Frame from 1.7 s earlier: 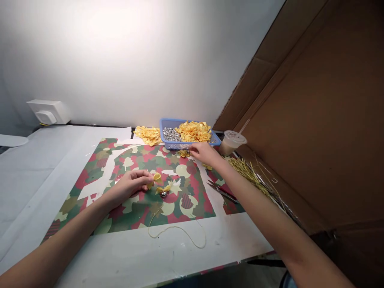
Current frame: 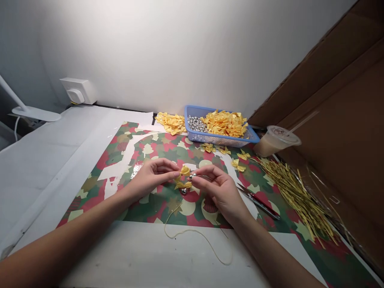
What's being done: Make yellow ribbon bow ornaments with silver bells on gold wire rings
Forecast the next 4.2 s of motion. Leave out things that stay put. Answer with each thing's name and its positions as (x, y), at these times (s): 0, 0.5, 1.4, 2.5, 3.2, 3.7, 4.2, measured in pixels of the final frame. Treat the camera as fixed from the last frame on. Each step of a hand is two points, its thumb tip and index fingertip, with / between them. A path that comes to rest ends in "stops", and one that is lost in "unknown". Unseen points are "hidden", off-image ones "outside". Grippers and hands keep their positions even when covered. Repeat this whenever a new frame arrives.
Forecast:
yellow ribbon bow: (185, 171) (188, 175) (185, 175) (180, 171) (183, 182) (183, 186) (183, 186)
silver bell: (192, 174) (186, 181) (184, 181) (180, 177) (182, 189) (182, 192) (182, 193)
left hand: (182, 173)/(178, 172) (184, 179)/(184, 178) (186, 180)/(181, 182) (180, 177)/(175, 178) (182, 187)/(177, 186) (181, 189)/(177, 189) (182, 190)/(178, 189)
right hand: (194, 178)/(198, 176) (185, 184)/(192, 179) (184, 183)/(190, 179) (230, 223)/(226, 226) (200, 191)/(206, 192) (201, 184)/(202, 186) (201, 179)/(203, 182)

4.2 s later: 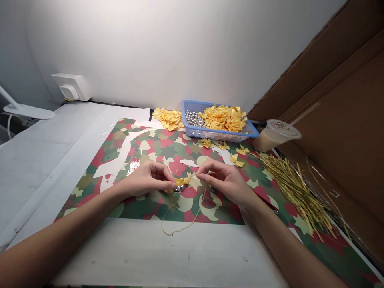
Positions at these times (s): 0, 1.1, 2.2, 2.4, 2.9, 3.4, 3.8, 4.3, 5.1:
yellow ribbon bow: (179, 182) (183, 191) (180, 177) (179, 179) (182, 174) stops
silver bell: (177, 190) (181, 198) (187, 202) stops
thin gold thread: (185, 228) (184, 228) (175, 226) stops
left hand: (178, 187)/(174, 186) (180, 196)/(163, 185) (180, 178)/(175, 191) (183, 186)/(177, 193) (182, 180)/(180, 182) (184, 181)/(180, 184) (184, 182)/(180, 185) (185, 181)/(182, 185) (187, 181)/(178, 173)
right hand: (197, 175)/(200, 178) (195, 176)/(194, 179) (198, 188)/(194, 191) (196, 192)/(191, 196) (192, 182)/(192, 182) (192, 183)/(191, 185) (192, 183)/(191, 187) (192, 183)/(192, 187) (195, 182)/(192, 183)

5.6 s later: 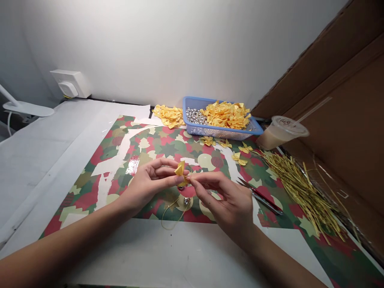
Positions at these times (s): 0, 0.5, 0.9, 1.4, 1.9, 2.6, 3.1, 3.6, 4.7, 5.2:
yellow ribbon bow: (181, 174) (181, 176) (183, 178) (185, 180) (185, 182) (185, 178) (192, 190) (194, 196) (193, 192) (190, 186)
thin gold thread: (173, 227) (174, 228) (174, 228) (174, 227) (173, 228) (173, 228) (161, 229) (172, 221) (170, 227) (167, 230)
left hand: (184, 176)/(179, 169) (185, 181)/(174, 172) (184, 182)/(173, 176) (182, 185)/(172, 181) (184, 187)/(171, 184) (185, 188)/(173, 179) (185, 197)/(171, 187) (188, 201)/(170, 186) (189, 199)/(173, 186) (186, 191)/(167, 182)
right hand: (195, 183)/(193, 184) (197, 187)/(193, 186) (199, 186)/(192, 187) (208, 185)/(193, 187) (201, 186)/(193, 193) (201, 186)/(192, 190) (193, 188)/(189, 193) (195, 195)/(192, 201) (195, 194)/(192, 200) (190, 190)/(189, 196)

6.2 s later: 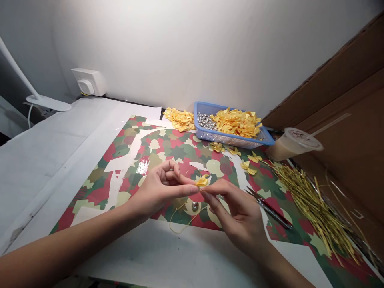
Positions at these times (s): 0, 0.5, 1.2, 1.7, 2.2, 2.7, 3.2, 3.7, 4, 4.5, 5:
yellow ribbon bow: (202, 182) (202, 183) (204, 185) (204, 184) (235, 173) (239, 172) (237, 172) (238, 171) (233, 173) (212, 177) (220, 168)
silver bell: (195, 206) (195, 206) (195, 206) (195, 206) (195, 206) (187, 203) (187, 209) (183, 209) (195, 185) (194, 201) (194, 201)
thin gold thread: (181, 230) (181, 230) (182, 229) (182, 229) (194, 216) (186, 227) (184, 228) (184, 228) (184, 229) (182, 230) (213, 199)
left hand: (198, 189)/(176, 179) (199, 190)/(176, 183) (202, 193)/(181, 183) (201, 192)/(180, 182) (196, 198)/(201, 197) (189, 210)/(194, 210) (183, 217)/(193, 214) (183, 212)/(184, 215) (198, 189)/(195, 184) (192, 187)/(191, 187) (203, 219)/(215, 222)
right hand: (205, 193)/(200, 197) (207, 195)/(202, 201) (206, 194)/(207, 206) (205, 193)/(205, 202) (239, 174)/(236, 178) (243, 170)/(244, 178) (238, 170)/(241, 179) (242, 169)/(243, 178) (236, 171)/(236, 178) (215, 178)/(217, 183) (222, 166)/(224, 174)

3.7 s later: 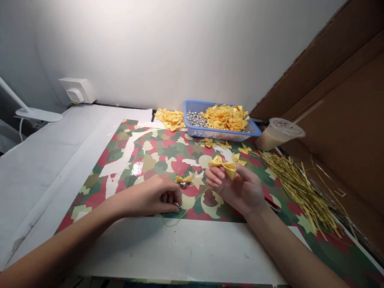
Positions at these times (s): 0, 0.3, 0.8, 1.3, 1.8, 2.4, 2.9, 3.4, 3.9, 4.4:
yellow ribbon bow: (223, 166) (219, 168) (200, 173) (208, 164) (212, 163) (211, 164) (207, 164) (198, 173) (194, 177) (192, 177)
silver bell: (177, 206) (185, 182) (185, 197) (185, 197) (185, 197) (183, 200) (179, 197) (180, 169) (184, 175) (186, 176)
thin gold thread: (176, 223) (176, 223) (175, 225) (204, 194) (191, 204) (192, 206) (192, 207) (177, 216) stops
left hand: (177, 209)/(178, 211) (187, 185)/(186, 181) (184, 184)/(183, 184) (196, 213)/(208, 215) (184, 206)/(197, 195) (181, 201)/(184, 204) (177, 199)/(179, 203) (182, 170)/(180, 167) (182, 174)/(184, 176) (185, 175)/(186, 178)
right hand: (225, 163)/(228, 171) (220, 165)/(222, 172) (203, 173)/(205, 178) (210, 161)/(212, 169) (213, 161)/(218, 169) (214, 161)/(218, 170) (211, 163)/(214, 170) (202, 171)/(205, 179) (199, 176)/(202, 184) (196, 177)/(200, 186)

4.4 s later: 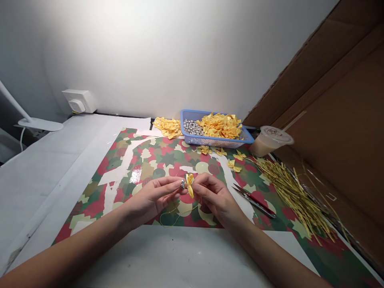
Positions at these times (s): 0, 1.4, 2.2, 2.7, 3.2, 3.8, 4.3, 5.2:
yellow ribbon bow: (190, 185) (187, 182) (193, 196) (197, 200) (200, 195) (195, 197) (197, 201) (209, 187)
left hand: (182, 183)/(184, 186) (181, 186)/(182, 190) (178, 189)/(182, 195) (182, 193)/(188, 200) (175, 185)/(179, 190) (177, 189)/(182, 194) (178, 196)/(180, 208) (177, 186)/(175, 196)
right hand: (193, 184)/(198, 193) (188, 191)/(188, 196) (188, 195)/(186, 196) (192, 199)/(195, 202) (193, 193)/(197, 195) (190, 196)/(190, 197) (190, 201)/(194, 204) (200, 185)/(203, 187)

